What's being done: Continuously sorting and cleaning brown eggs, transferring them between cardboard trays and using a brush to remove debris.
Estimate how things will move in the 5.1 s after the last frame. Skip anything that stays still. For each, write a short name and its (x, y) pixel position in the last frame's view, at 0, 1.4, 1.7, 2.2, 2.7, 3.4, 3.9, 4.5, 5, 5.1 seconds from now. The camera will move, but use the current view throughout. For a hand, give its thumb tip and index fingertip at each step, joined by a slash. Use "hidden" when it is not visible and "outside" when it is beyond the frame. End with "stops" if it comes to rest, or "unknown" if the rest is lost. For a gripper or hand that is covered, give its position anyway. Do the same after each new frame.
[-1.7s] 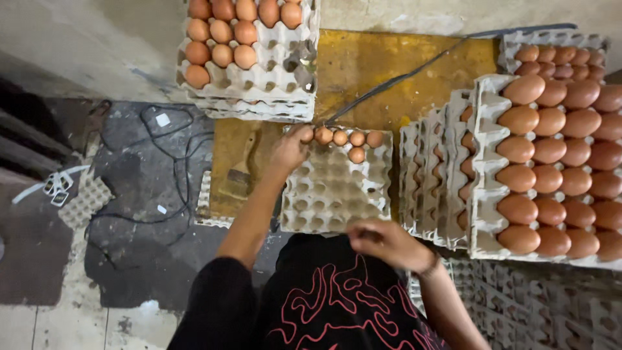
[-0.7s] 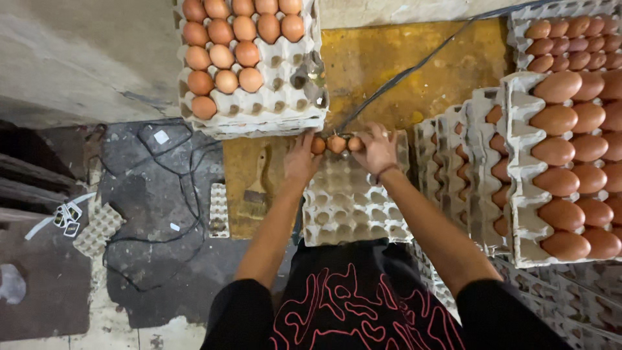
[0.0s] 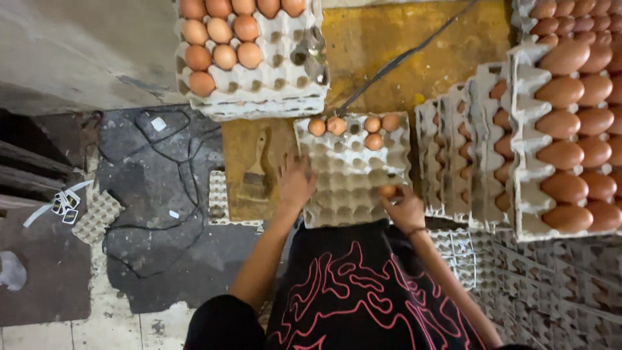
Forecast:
glossy brown egg: (317, 126) (319, 128) (325, 143) (319, 187) (308, 192) (280, 168) (303, 151) (283, 150) (293, 130) (297, 133)
brown egg: (388, 192) (399, 195) (398, 195) (400, 189) (396, 189) (385, 206) (385, 195) stops
left hand: (319, 178)/(309, 163) (325, 131)/(310, 138) (333, 157)/(319, 138) (324, 205)/(314, 184) (302, 205)/(309, 190) (284, 173)/(275, 170) (310, 159)/(309, 147) (274, 160)/(284, 157) (306, 141)/(291, 123) (310, 140)/(301, 122)
right hand: (378, 203)/(393, 192) (389, 200)/(401, 196) (391, 202)/(401, 198) (391, 199)/(404, 191) (390, 197)/(400, 192) (383, 206)/(391, 208) (382, 199)/(389, 202) stops

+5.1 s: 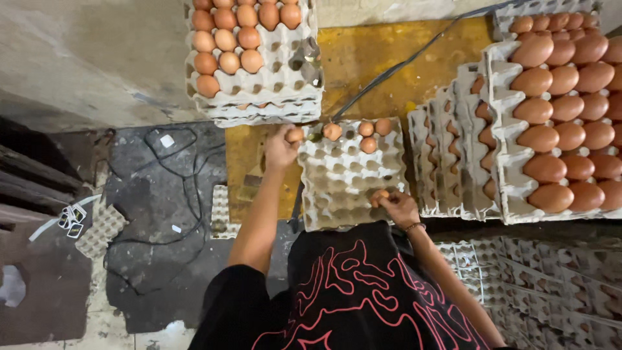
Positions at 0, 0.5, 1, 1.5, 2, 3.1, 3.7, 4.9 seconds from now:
glossy brown egg: (294, 135) (278, 141) (290, 160) (288, 177) (302, 183) (289, 197) hidden (260, 215)
brown egg: (380, 196) (381, 196) (377, 195) (372, 192) stops
wooden-handled paintbrush: (255, 175) (255, 175) (255, 175) (255, 175) (255, 175) (255, 175) (255, 175) (311, 169)
left hand: (307, 141)/(299, 125) (288, 152)/(275, 138) (270, 164)/(298, 162) (285, 182)/(281, 176) (303, 192)/(301, 191) (304, 211)/(289, 194) (297, 228)/(298, 226) (261, 232)/(256, 216)
right hand: (376, 202)/(384, 203) (374, 201)/(384, 205) (372, 202)/(385, 206) (369, 207)/(379, 194) (375, 203)/(383, 192) (361, 220)/(362, 218) (359, 224)/(362, 219) (302, 184)/(303, 169)

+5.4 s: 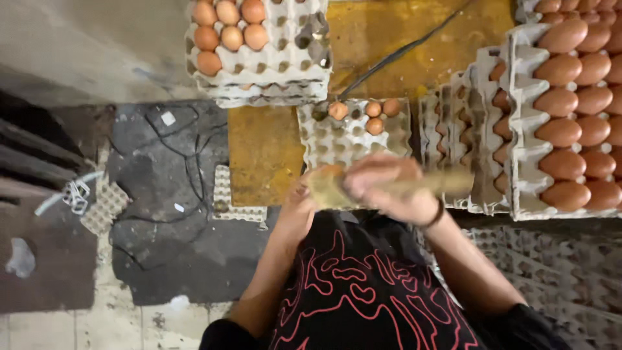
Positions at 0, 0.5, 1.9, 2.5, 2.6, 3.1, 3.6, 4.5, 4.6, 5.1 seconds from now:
glossy brown egg: (325, 173) (320, 164) (315, 178) (310, 169) (313, 165) (313, 172) (333, 191) (315, 166) (317, 167) (340, 190)
wooden-handled paintbrush: (389, 185) (443, 157) (416, 154) (413, 174) (419, 195) (427, 186) (486, 183) (420, 204) (412, 188) (455, 169)
left hand: (326, 187)/(327, 169) (311, 175)/(318, 155) (312, 195)/(313, 171) (309, 185)/(305, 163) (310, 181)/(308, 159) (311, 185)/(307, 165) (336, 209)/(323, 183) (314, 191)/(312, 167) (320, 192)/(317, 168) (346, 211)/(329, 182)
right hand: (353, 194)/(351, 188) (412, 153)/(412, 144) (379, 150)/(378, 146) (378, 168)/(376, 164) (383, 177)/(380, 175) (389, 176)/(385, 171) (430, 187)/(429, 176) (375, 193)/(371, 186) (373, 190)/(370, 188) (406, 177)/(401, 172)

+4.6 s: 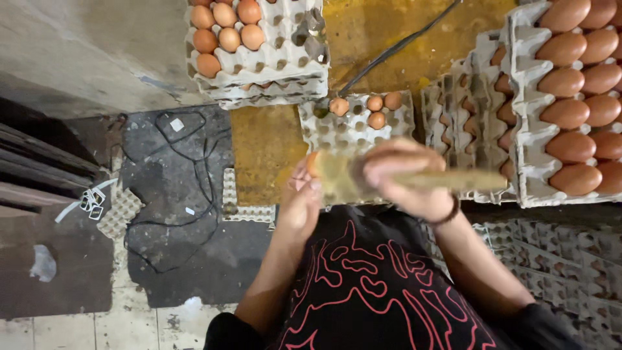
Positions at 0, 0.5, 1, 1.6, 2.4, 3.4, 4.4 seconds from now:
glossy brown egg: (317, 164) (339, 185) (322, 174) (297, 193) (261, 224) (267, 218) (284, 186)
brown egg: hidden hidden hidden hidden (382, 176) hidden (419, 131)
light brown egg: (376, 120) (376, 120) (376, 120) (376, 120) (376, 120) (382, 116) (440, 86)
brown egg: (393, 100) (393, 100) (393, 100) (393, 100) (393, 100) (395, 101) (417, 102)
wooden-handled paintbrush: (408, 179) (451, 157) (420, 186) (362, 148) (275, 160) stops
left hand: (320, 190)/(318, 166) (346, 206)/(328, 178) (328, 199)/(317, 171) (307, 205)/(284, 200) (277, 233)/(247, 225) (274, 231)/(251, 219) (291, 200)/(273, 185)
right hand: (371, 184)/(368, 181) (403, 169)/(397, 164) (384, 191)/(381, 186) (343, 156)/(350, 149) (374, 173)/(380, 164) (384, 118)/(393, 112) (454, 94)/(403, 102)

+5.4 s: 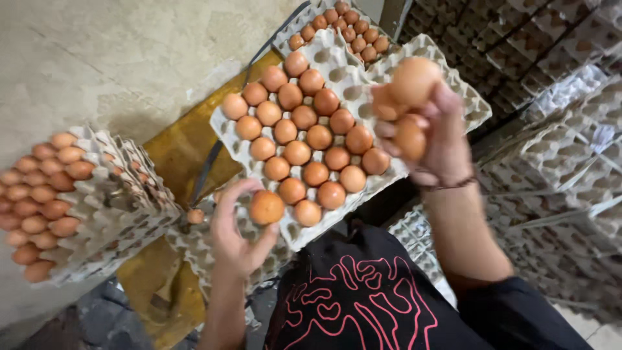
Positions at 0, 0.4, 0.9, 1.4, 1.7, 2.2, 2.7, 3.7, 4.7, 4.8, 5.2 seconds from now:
glossy brown egg: (266, 207) (336, 125) (378, 104) (371, 101) (364, 110) (395, 139) (397, 143) (405, 145) stops
brown egg: (410, 138) hidden hidden hidden hidden (502, 97) (482, 92) (358, 63) (352, 87) stops
light brown egg: (415, 82) (417, 129) (401, 136) (401, 136) (399, 138) (472, 89) (451, 86) (386, 125) stops
brown egg: (387, 103) (420, 86) (452, 71) (442, 77) (408, 107) hidden hidden (369, 106) stops
cardboard tray of brown eggs: (309, 131) (309, 131) (309, 131) (309, 131) (309, 131) (309, 131) (309, 131) (325, 132) (315, 134) stops
left hand: (275, 225)/(255, 188) (347, 149)/(342, 102) (387, 121)/(390, 87) (383, 120)/(378, 80) (375, 131)/(373, 88) (404, 154)/(399, 133) (411, 162)/(399, 133) (289, 216)/(266, 197) (279, 216)/(262, 197) stops
right hand: (436, 94)/(387, 86) (416, 151)/(416, 123) (454, 91)/(443, 64) (447, 101)/(431, 97) (403, 163)/(394, 128) (466, 111)/(473, 85) (444, 112)/(450, 80) (363, 70)/(349, 65) (420, 152)/(408, 141) (421, 155)/(409, 142) (424, 145)/(411, 142)

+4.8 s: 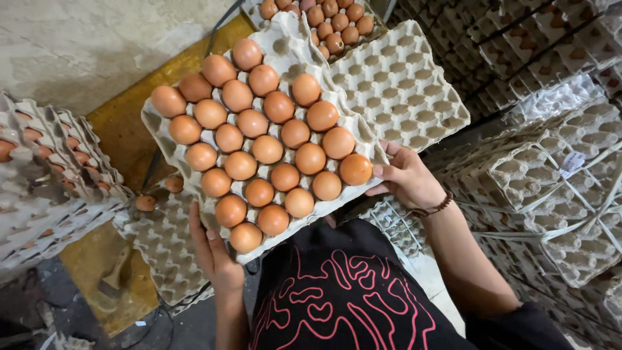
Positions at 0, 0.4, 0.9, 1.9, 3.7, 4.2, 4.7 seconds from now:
brown egg: (174, 184) (174, 184) (174, 184) (153, 192) (264, 69) stops
cardboard tray of brown eggs: (264, 137) (265, 138) (271, 138) (292, 127) stops
left hand: (210, 235)/(193, 210) (207, 237)/(192, 211) (212, 236)/(195, 210) (164, 199)/(155, 187) outside outside outside
right hand: (375, 175)/(367, 155) (378, 165)/(369, 155) (372, 167)/(386, 161) (422, 176)/(408, 171) (344, 201)/(338, 189) unknown

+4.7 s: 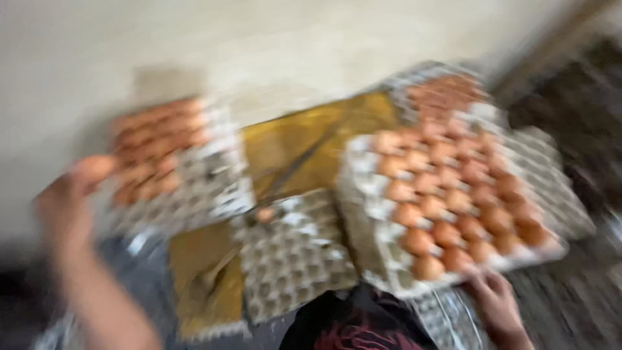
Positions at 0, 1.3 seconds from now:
brown egg: (94, 170) (456, 130)
left hand: (95, 179)/(104, 182) (260, 274)/(252, 265)
right hand: (466, 278)/(458, 290) (456, 284)/(442, 297)

